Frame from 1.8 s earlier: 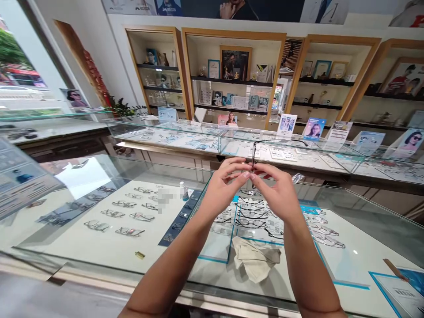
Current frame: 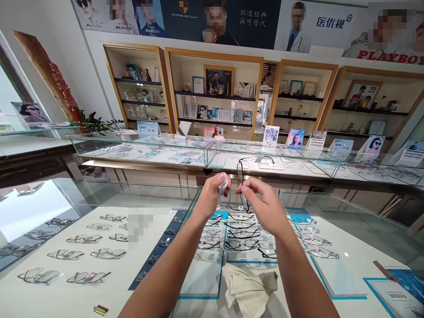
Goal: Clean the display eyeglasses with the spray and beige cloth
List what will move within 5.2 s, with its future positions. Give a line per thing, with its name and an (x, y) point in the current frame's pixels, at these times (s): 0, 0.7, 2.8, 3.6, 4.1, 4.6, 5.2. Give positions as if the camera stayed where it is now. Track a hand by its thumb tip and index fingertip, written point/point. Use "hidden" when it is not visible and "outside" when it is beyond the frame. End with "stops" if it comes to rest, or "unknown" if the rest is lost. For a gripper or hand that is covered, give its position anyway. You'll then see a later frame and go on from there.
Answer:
black thin-framed eyeglasses: (242, 184) (235, 187) (253, 176) (258, 175) (265, 174) (269, 173) (261, 176)
small white spray bottle: (223, 185) (224, 187) hidden (184, 200) stops
beige cloth: (249, 288) (249, 288) (249, 288) (249, 288) (255, 296) (244, 265) (230, 189)
right hand: (242, 186)/(239, 197) (236, 188)/(234, 198) (254, 176)/(251, 183) (258, 175)/(254, 182) (265, 174)/(261, 180) (269, 173)/(266, 181) (262, 176)/(257, 184)

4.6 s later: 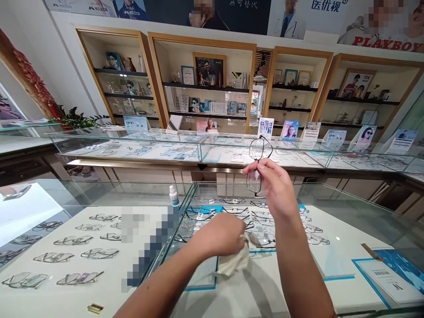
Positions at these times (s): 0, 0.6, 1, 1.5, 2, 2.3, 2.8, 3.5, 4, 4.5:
black thin-framed eyeglasses: (258, 164) (249, 168) (241, 170) (245, 169) (240, 173) (237, 173) (233, 176) (226, 179) (225, 184) (222, 188)
beige cloth: (236, 258) (215, 183) (214, 189) (218, 194) (213, 213) (219, 213) (212, 181) (219, 178) (216, 184) (213, 183)
left hand: (238, 240)/(237, 244) (221, 177)/(215, 183) (222, 180)/(214, 184) (227, 188)/(227, 183) (234, 192)/(234, 193) (233, 189)/(236, 196) (213, 165)/(217, 173) (215, 165)/(220, 174) (226, 171)/(226, 175) (219, 167)/(224, 180)
right hand: (258, 165)/(255, 173) (250, 168)/(245, 176) (241, 171)/(237, 179) (246, 169)/(242, 176) (239, 174)/(236, 181) (237, 174)/(236, 181) (234, 175)/(229, 182) (225, 179)/(221, 187) (222, 184)/(221, 194) (219, 188)/(215, 199)

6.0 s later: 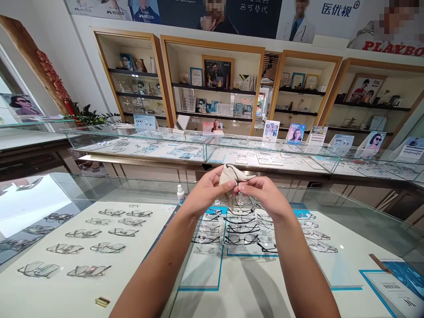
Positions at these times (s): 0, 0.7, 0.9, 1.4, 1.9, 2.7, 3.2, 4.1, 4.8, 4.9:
black thin-framed eyeglasses: (240, 187) (237, 189) (238, 187) (247, 172) stops
beige cloth: (232, 182) (233, 184) (232, 186) (237, 202) (239, 204) (242, 191) (239, 192) (233, 187) (236, 190) (237, 191)
left hand: (238, 182)/(239, 178) (233, 171)/(238, 179) (230, 167)/(239, 176) (241, 176)/(246, 189) (246, 179)/(249, 189) (249, 181)/(252, 178) (246, 178)/(248, 175) (241, 175)/(245, 176) (241, 179)/(247, 177) (244, 183)/(249, 177)
right hand: (237, 188)/(234, 192) (235, 190)/(233, 198) (238, 186)/(236, 192) (249, 172)/(246, 174) (243, 171)/(241, 174) (244, 171)/(241, 172) (245, 170)/(243, 171) (243, 174)/(242, 176) (246, 172)/(245, 174) (248, 170)/(246, 173)

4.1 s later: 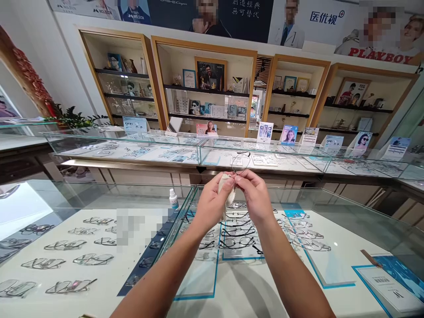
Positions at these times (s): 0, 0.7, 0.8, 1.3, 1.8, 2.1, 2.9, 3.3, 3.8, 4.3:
beige cloth: (227, 190) (230, 193) (231, 194) (226, 194) (226, 195) (227, 193) (224, 200) (224, 198) (226, 201) (227, 201)
left hand: (235, 178)/(239, 178) (235, 182)/(240, 180) (238, 186)/(242, 180) (233, 183)/(240, 180) (232, 180)/(239, 181) (235, 180)/(238, 183) (236, 183)/(241, 186) (238, 183)/(240, 186) (241, 189)/(241, 186) (241, 192)/(241, 188)

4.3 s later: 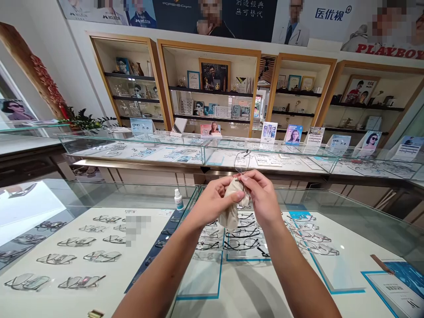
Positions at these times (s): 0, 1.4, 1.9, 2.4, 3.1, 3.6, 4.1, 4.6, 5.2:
black thin-framed eyeglasses: (240, 174) (238, 174) (253, 170) (263, 171) (261, 174) (257, 179) (247, 187) (244, 183) (234, 170)
beige cloth: (233, 203) (239, 208) (239, 205) (249, 259) (243, 301) (241, 294) stops
left hand: (246, 193)/(246, 189) (245, 183)/(248, 191) (239, 179)/(241, 192) (254, 246)/(254, 246) (253, 291)/(257, 286) (236, 199)/(231, 196) (243, 190)/(233, 170) (240, 187)/(226, 174) (225, 176)/(205, 165)
right hand: (242, 177)/(241, 180) (241, 177)/(240, 181) (255, 171)/(254, 175) (267, 170)/(265, 175) (264, 172)/(263, 178) (260, 178)/(259, 185) (254, 186)/(256, 195) (257, 179)/(255, 184) (261, 170)/(256, 172)

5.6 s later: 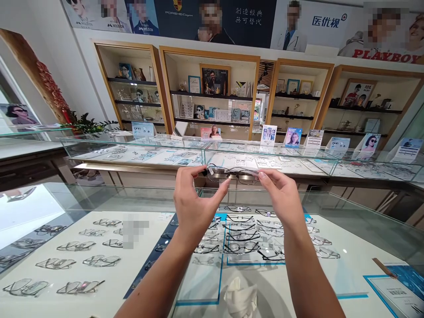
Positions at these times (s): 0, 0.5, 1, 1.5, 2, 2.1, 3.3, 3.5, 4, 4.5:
black thin-framed eyeglasses: (233, 172) (234, 173) (233, 175) (241, 183) (236, 177) (236, 177) (227, 173) (232, 175) (239, 182) (240, 189)
left hand: (226, 180)/(208, 168) (225, 179)/(208, 166) (224, 178)/(206, 165) (233, 186)/(224, 170) (232, 183)/(216, 170) (232, 183)/(215, 170) (222, 177)/(204, 165) (228, 181)/(217, 167) (234, 187)/(226, 171) (237, 193)/(227, 172)
right hand: (259, 173)/(255, 175) (259, 174)/(254, 174) (258, 174)/(251, 176) (248, 186)/(245, 184) (254, 178)/(250, 173) (255, 177)/(251, 173) (250, 181)/(249, 168) (250, 180)/(248, 168) (245, 184)/(240, 184) (243, 191)/(241, 192)

